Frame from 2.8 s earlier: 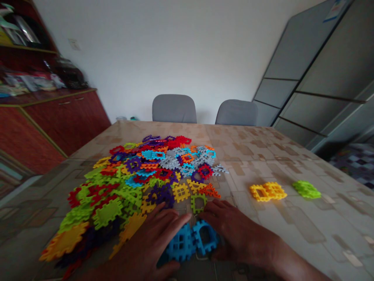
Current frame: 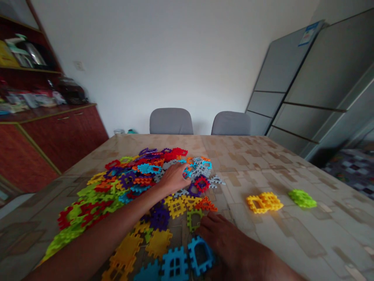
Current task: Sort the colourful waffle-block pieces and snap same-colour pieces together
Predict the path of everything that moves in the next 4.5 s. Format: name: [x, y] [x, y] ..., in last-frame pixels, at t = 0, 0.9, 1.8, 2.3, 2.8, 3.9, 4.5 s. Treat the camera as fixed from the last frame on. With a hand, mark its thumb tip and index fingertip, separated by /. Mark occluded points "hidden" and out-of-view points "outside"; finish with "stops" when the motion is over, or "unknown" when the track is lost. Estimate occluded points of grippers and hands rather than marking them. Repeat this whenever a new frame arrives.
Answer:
blue arch-opening waffle pieces: [200, 254] [201, 255] [201, 255] [201, 259] [208, 243] [229, 158] [227, 154]
blue four-pane window waffle pieces: [175, 266] [174, 269] [175, 269] [176, 266] [172, 253] [217, 159] [221, 154]
left hand: [191, 177]/[190, 169] outside/[179, 244] outside/[183, 242] outside/[183, 240] [160, 277]/[180, 225] [218, 160]/[217, 156] [221, 156]/[220, 152]
right hand: outside/[195, 242] outside/[197, 245] outside/[193, 240] outside/[192, 247] [217, 275]/[197, 233] [228, 161]/[228, 159] [226, 157]/[225, 154]

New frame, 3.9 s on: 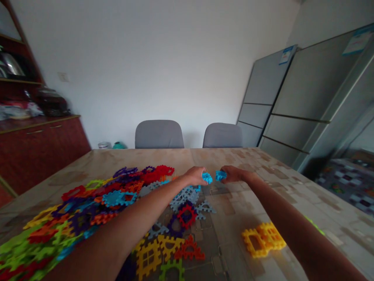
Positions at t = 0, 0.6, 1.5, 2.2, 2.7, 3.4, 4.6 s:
blue four-pane window waffle pieces: [207, 178] [212, 171] hidden [214, 172] stops
stacked yellow waffle pieces: [264, 239] [264, 239] [264, 239] [264, 239] [264, 239] [265, 243] [276, 259]
right hand: [220, 179]/[220, 176] [218, 174]/[217, 170] [219, 173]/[218, 169] [236, 173]/[236, 173] [251, 209]/[250, 216] [257, 219]/[261, 232] [261, 220]/[267, 234]

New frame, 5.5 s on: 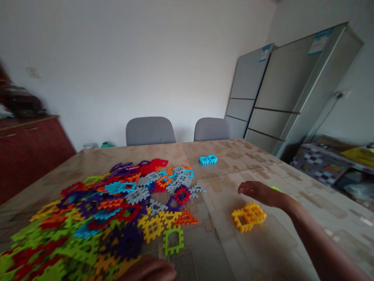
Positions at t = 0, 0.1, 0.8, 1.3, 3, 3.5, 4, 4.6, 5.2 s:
right hand: [238, 191]/[240, 198] [241, 197]/[244, 205] [247, 206]/[243, 209] [247, 208]/[244, 210] [251, 221]/[236, 197] [259, 224]/[240, 209] [257, 222]/[239, 201] [258, 223]/[238, 202] [248, 229]/[231, 218]

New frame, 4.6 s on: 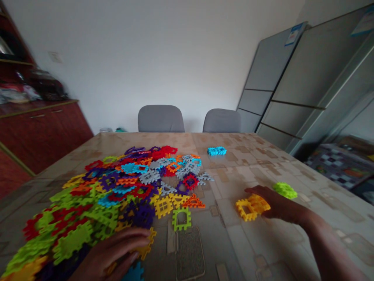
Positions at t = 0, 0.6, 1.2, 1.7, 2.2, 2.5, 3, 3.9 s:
bunch of mixed-colour waffle pieces: hidden [137, 171] [137, 171] [137, 171] [137, 171] [136, 172] [138, 193] [145, 194]
left hand: [134, 252]/[147, 244] [125, 234]/[136, 227] [113, 221]/[124, 211] [119, 230]/[133, 217] [111, 177]/[118, 165] [129, 169]/[130, 160] [124, 198]/[134, 186] [126, 196]/[137, 183]
right hand: [264, 215]/[245, 193] [253, 218]/[237, 207] [223, 215]/[212, 202] [182, 210]/[168, 213] [171, 202]/[161, 208] [158, 179]/[149, 171] [154, 195]/[137, 190] [156, 202]/[149, 190]

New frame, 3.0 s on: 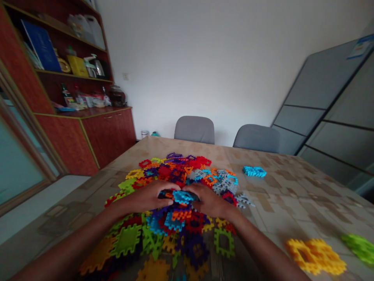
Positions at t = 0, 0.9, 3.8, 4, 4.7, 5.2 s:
blue open-frame waffle piece: hidden hidden hidden [198, 180] [212, 187] [213, 239]
left hand: [174, 201]/[180, 191] [174, 199]/[182, 188] [193, 185]/[196, 183] [202, 184]/[205, 181] [213, 190]/[215, 182] [208, 248]/[230, 223]
right hand: [195, 204]/[181, 195] [199, 213]/[193, 198] [216, 185]/[216, 183] [215, 189]/[214, 188] [231, 216]/[224, 213] [219, 197]/[217, 189]

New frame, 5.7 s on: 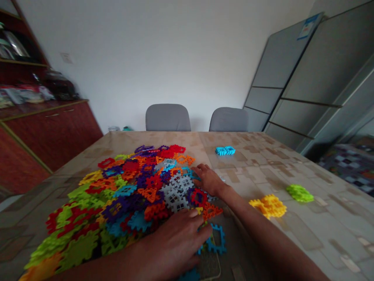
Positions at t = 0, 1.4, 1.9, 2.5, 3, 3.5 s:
blue square-frame waffle piece: [216, 238] [216, 238] [216, 238] [209, 238] [215, 247] [215, 247]
blue open-frame waffle piece: [200, 245] [191, 232] [191, 242] [188, 255] stops
blue open-frame waffle piece: [193, 173] [227, 226] [233, 237] [220, 244] [234, 237] [233, 235]
left hand: [196, 262]/[206, 240] [180, 243]/[201, 222] [177, 258]/[205, 238] [172, 278]/[201, 255] [171, 271]/[202, 254] outside/[202, 259]
right hand: [194, 181]/[191, 171] [239, 245]/[216, 217] [235, 233]/[222, 222] [208, 259]/[200, 225] [247, 258]/[224, 227] [242, 255]/[222, 219]

